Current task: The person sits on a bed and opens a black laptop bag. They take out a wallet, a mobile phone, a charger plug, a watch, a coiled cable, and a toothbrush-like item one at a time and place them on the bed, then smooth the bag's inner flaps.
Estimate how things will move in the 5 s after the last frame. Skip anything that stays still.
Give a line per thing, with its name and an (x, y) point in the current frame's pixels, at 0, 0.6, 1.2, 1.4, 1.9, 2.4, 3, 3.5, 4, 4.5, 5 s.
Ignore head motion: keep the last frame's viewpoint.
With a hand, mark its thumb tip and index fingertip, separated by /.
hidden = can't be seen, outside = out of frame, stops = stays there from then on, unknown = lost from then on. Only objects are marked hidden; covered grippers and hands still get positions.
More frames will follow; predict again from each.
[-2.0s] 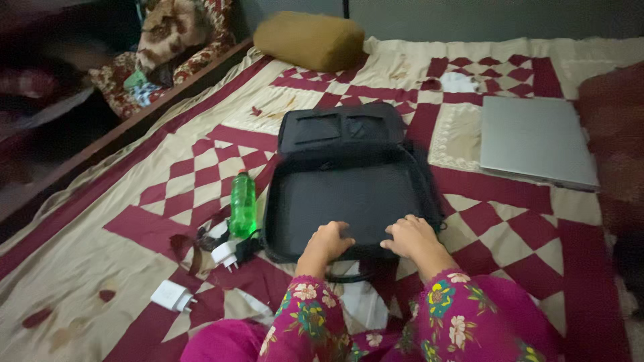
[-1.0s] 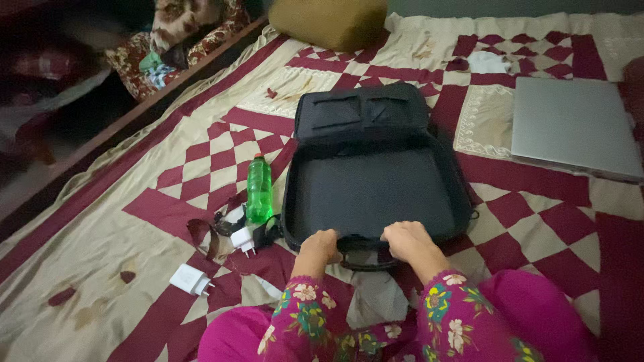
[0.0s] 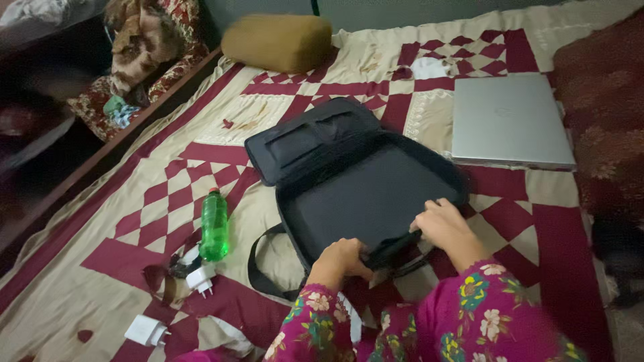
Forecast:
black laptop bag: (354, 181) (362, 178) (368, 167) (363, 166) (361, 162) (365, 165) (371, 163) (369, 163) (373, 162) (379, 159) (384, 162)
left hand: (370, 280)/(368, 256) (410, 264)/(396, 246) (439, 240)/(429, 227) (443, 234)/(432, 224) (453, 236)/(429, 229) (404, 236)/(390, 231) (346, 224)/(344, 207) (344, 223)/(339, 215) (357, 226)/(351, 217) (389, 226)/(381, 220) (411, 217)/(407, 217)
right hand: (425, 238)/(415, 234) (452, 211)/(439, 209) (467, 186)/(454, 186) (468, 179)/(456, 179) (469, 190)/(454, 180) (421, 215)/(425, 211) (377, 250)/(378, 230) (380, 243)/(375, 233) (397, 240)/(388, 231) (437, 234)/(425, 222) (464, 223)/(452, 215)

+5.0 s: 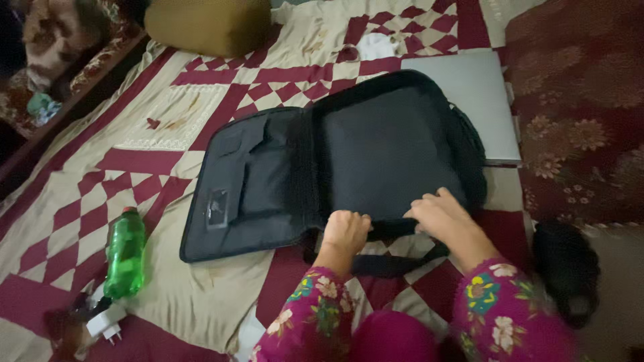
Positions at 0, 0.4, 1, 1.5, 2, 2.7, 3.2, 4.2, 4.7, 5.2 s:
black laptop bag: (330, 166) (333, 173) (329, 173) (342, 172) (341, 171) (346, 176) (350, 185) (348, 197) (340, 206) (336, 203)
left hand: (365, 226)/(361, 226) (389, 218)/(383, 220) (390, 216)/(388, 220) (374, 227)/(375, 220) (308, 254)/(300, 247) (287, 274)/(288, 271) (292, 288)/(295, 284) (291, 302)/(289, 297) (272, 287)/(268, 288) (268, 259)/(267, 259)
right hand: (419, 231)/(408, 222) (440, 213)/(429, 203) (446, 197)/(435, 193) (438, 208)/(421, 194) (348, 238)/(340, 231) (326, 253)/(323, 251) (336, 266)/(335, 262) (331, 309)/(334, 285) (293, 264)/(305, 260) (288, 252)/(288, 251)

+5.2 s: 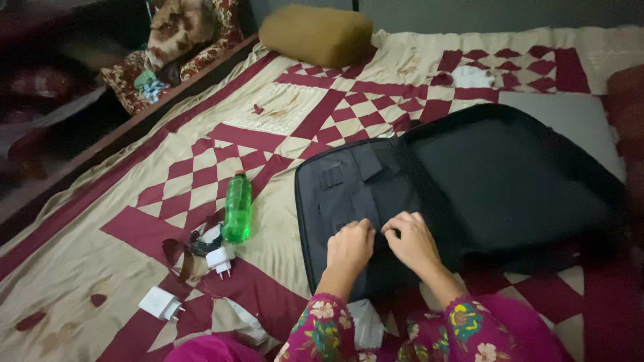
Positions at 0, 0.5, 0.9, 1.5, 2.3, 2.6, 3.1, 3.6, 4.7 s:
left hand: (372, 230)/(368, 232) (384, 221)/(359, 214) (372, 219)/(361, 218) (364, 221)/(358, 217) (359, 223)/(355, 217) (356, 224)/(349, 218) (347, 227)/(335, 219) (345, 233)/(343, 225) (372, 253)/(366, 212)
right hand: (387, 230)/(385, 229) (386, 239)/(389, 209) (381, 242)/(388, 210) (379, 247)/(389, 211) (378, 251)/(389, 212) (379, 251)/(389, 212) (381, 248)/(391, 211) (380, 262)/(391, 211) (390, 252)/(409, 213)

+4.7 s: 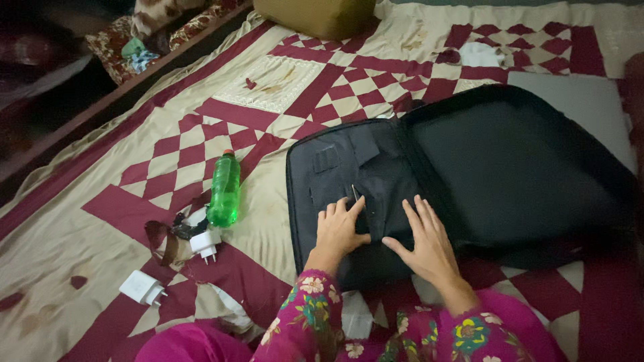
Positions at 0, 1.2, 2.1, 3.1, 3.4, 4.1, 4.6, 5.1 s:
brown wallet with snap buttons: (357, 205) (359, 216) (357, 220) (347, 221) (334, 220) (323, 222) (318, 217) (265, 207)
left hand: (367, 240)/(362, 198) (365, 247)/(353, 199) (352, 249)/(341, 201) (333, 251)/(324, 201) (318, 251)/(310, 202) (309, 252)/(299, 207) (300, 239)/(297, 202) (237, 221)/(241, 193)
right hand: (385, 240)/(408, 199) (394, 232)/(410, 201) (380, 236)/(394, 198) (354, 242)/(371, 195) (343, 244)/(360, 194) (342, 218)/(354, 196) (337, 214)/(352, 191) (291, 204)/(297, 189)

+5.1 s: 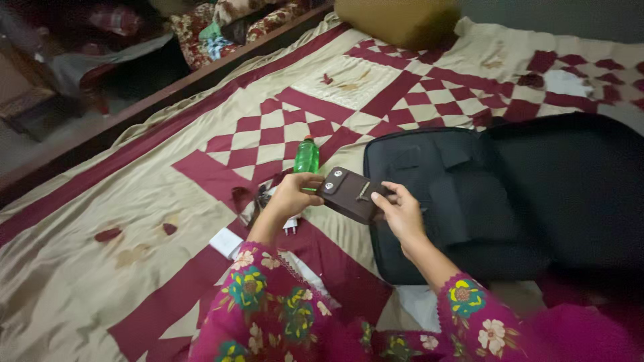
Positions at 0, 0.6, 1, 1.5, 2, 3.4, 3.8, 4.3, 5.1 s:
brown wallet with snap buttons: (353, 194) (286, 199) (253, 203) (233, 200) (220, 213) stops
left hand: (319, 203)/(324, 179) (259, 212)/(262, 189) (229, 215)/(230, 196) (204, 208)/(213, 198) (188, 208)/(187, 195) (283, 196)/(284, 184) (327, 193)/(326, 180) (394, 199)/(388, 185) (436, 216)/(448, 200)
right hand: (375, 195)/(380, 183) (315, 197)/(316, 188) (280, 200)/(280, 191) (262, 197)/(264, 191) (250, 190)/(256, 185) (330, 193)/(330, 191) (371, 192)/(367, 189) (439, 192)/(432, 192) (462, 221)/(460, 213)

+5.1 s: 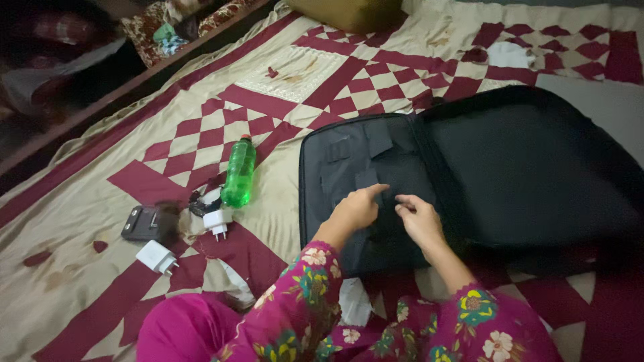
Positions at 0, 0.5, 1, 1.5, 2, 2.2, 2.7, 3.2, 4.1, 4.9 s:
gold keypad mobile phone: hidden hidden hidden hidden hidden hidden hidden (364, 214) (349, 216) (329, 222)
left hand: (373, 205)/(385, 187) (367, 206)/(359, 201) (355, 209)/(355, 190) (364, 213)/(371, 183) (369, 216)/(369, 190) (365, 215)/(366, 194) (366, 219)/(362, 196) (368, 229)/(355, 201) (339, 234)/(330, 209) (305, 208)/(310, 192)
right hand: (399, 208)/(399, 199) (391, 213)/(395, 202) (389, 211)/(393, 204) (409, 201)/(417, 194) (412, 206)/(419, 198) (411, 204)/(418, 196) (409, 209)/(417, 191) (400, 216)/(409, 197) (375, 224)/(374, 215) (343, 229)/(343, 222)

